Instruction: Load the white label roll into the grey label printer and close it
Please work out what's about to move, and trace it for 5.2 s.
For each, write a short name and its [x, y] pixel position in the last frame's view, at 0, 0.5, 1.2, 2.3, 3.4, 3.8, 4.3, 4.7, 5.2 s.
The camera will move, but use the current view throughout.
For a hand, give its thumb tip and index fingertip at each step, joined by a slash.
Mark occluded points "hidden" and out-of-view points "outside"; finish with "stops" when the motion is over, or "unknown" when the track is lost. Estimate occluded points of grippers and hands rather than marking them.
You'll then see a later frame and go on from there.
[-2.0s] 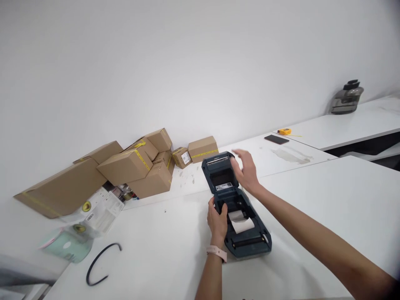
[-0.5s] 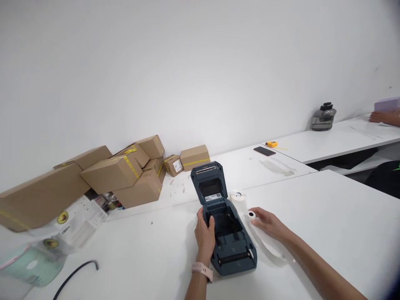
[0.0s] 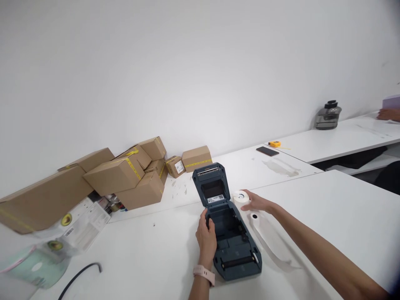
grey label printer: [226, 225] [227, 228] [226, 224] [226, 224] [227, 236] stops
large white label roll: [241, 201] [234, 211] [223, 226] [224, 226] [248, 284] [246, 285] stops
left hand: [209, 218]/[207, 210] [209, 218]/[211, 214] [209, 220]/[211, 215] [209, 226]/[208, 216] [236, 289]/[246, 288] [234, 282]/[228, 261] [234, 276]/[226, 252] unknown

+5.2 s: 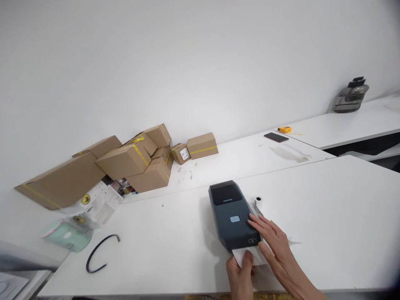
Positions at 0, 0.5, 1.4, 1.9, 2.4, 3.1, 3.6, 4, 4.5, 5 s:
grey label printer: [233, 217] [232, 216] [232, 211] [229, 206] [230, 205] [227, 205] [230, 206] stops
large white label roll: [249, 256] [241, 250] [241, 250] [241, 250] [241, 250] [229, 204] [256, 173] [245, 181] [243, 183] [243, 183]
left hand: [248, 248]/[254, 255] [208, 248]/[215, 252] [206, 216]/[205, 206] [214, 198]/[212, 193] [214, 198]/[212, 194] [213, 199]/[206, 191] [214, 198]/[210, 192] stops
right hand: [259, 242]/[249, 223] [242, 231]/[232, 221] [255, 214]/[244, 197] [218, 147]/[217, 144] [225, 174]/[221, 175] [239, 213]/[223, 199] [260, 172]/[253, 161] [245, 183]/[243, 174] [264, 206]/[255, 196] unknown

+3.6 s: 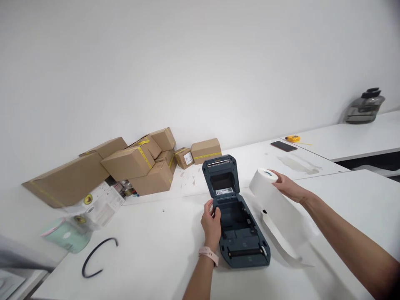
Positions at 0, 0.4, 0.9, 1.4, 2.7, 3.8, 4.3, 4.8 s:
large white label roll: [264, 184] [251, 191] [249, 194] stops
small white paper roll with black core: [264, 213] hidden hidden hidden [235, 214] [235, 226] [235, 225] [246, 256]
left hand: [218, 207]/[214, 201] [218, 207]/[214, 201] [218, 207]/[215, 201] [218, 208]/[215, 203] [222, 209]/[223, 212] [245, 269]/[258, 268] [249, 275]/[258, 270] [245, 274]/[255, 274]
right hand: [267, 183]/[260, 171] [251, 194]/[248, 183] [271, 219]/[261, 208] unknown

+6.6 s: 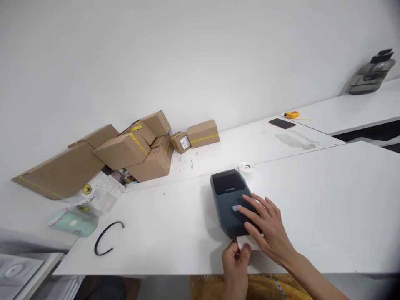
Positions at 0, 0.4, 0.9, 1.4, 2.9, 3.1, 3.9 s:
grey label printer: [234, 205] [233, 205] [235, 200] [234, 199] [232, 195] stops
small white paper roll with black core: [246, 242] [243, 248] [237, 219] [237, 219] [236, 199] [258, 193] [269, 196]
left hand: [247, 242]/[249, 259] [234, 243]/[238, 256] [219, 226]/[213, 213] [212, 191]/[207, 183] [220, 189]/[205, 173] [220, 188]/[206, 172] [216, 190]/[206, 171]
right hand: [248, 220]/[238, 210] [241, 219]/[235, 211] [260, 217]/[257, 195] [234, 156]/[231, 142] [235, 204]/[231, 197] [260, 199]/[255, 192] [254, 177]/[250, 161]

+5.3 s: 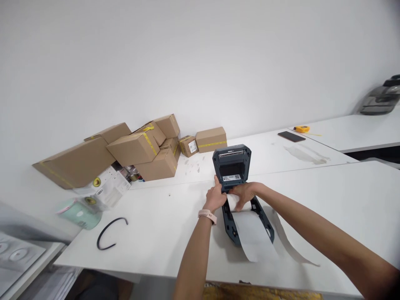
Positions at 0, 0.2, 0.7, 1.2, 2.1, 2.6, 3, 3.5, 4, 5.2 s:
grey label printer: [241, 202] [240, 203] [242, 203] [245, 210] [245, 211] [244, 212] [244, 210] [243, 211] [246, 207] [240, 201]
large white label roll: [238, 203] [239, 203] [257, 250] [257, 250] [257, 250] [258, 251] [255, 249] [259, 243] [259, 243] [239, 200]
left hand: [225, 196]/[216, 176] [225, 196]/[216, 176] [226, 195]/[216, 177] [214, 206]/[211, 199] [230, 225]/[221, 214] [254, 243]/[259, 254] [248, 246]/[257, 265] [227, 230]/[221, 218] [220, 213]/[219, 203] [224, 191]/[217, 186]
right hand: [239, 213]/[229, 198] [239, 214]/[229, 198] [255, 148]/[244, 146] [267, 212]/[262, 216] [267, 221]/[266, 205] [264, 227]/[260, 209] [261, 227]/[251, 214] [256, 230]/[249, 214] [269, 212]/[257, 192] [237, 208]/[225, 191]

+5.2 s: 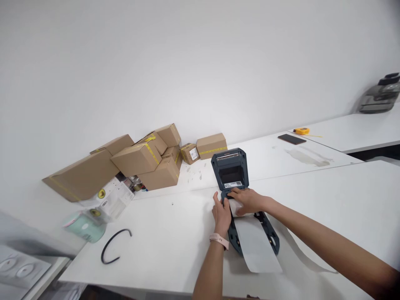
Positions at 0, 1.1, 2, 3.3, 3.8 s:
large white label roll: [241, 207] [271, 186] [263, 188] stops
small white paper roll with black core: [283, 211] [283, 211] [283, 211] [243, 216] [241, 209]
right hand: [239, 216]/[227, 198] [286, 198]/[257, 177] [270, 190]/[266, 179] [240, 214]/[240, 212] [235, 210]/[233, 204]

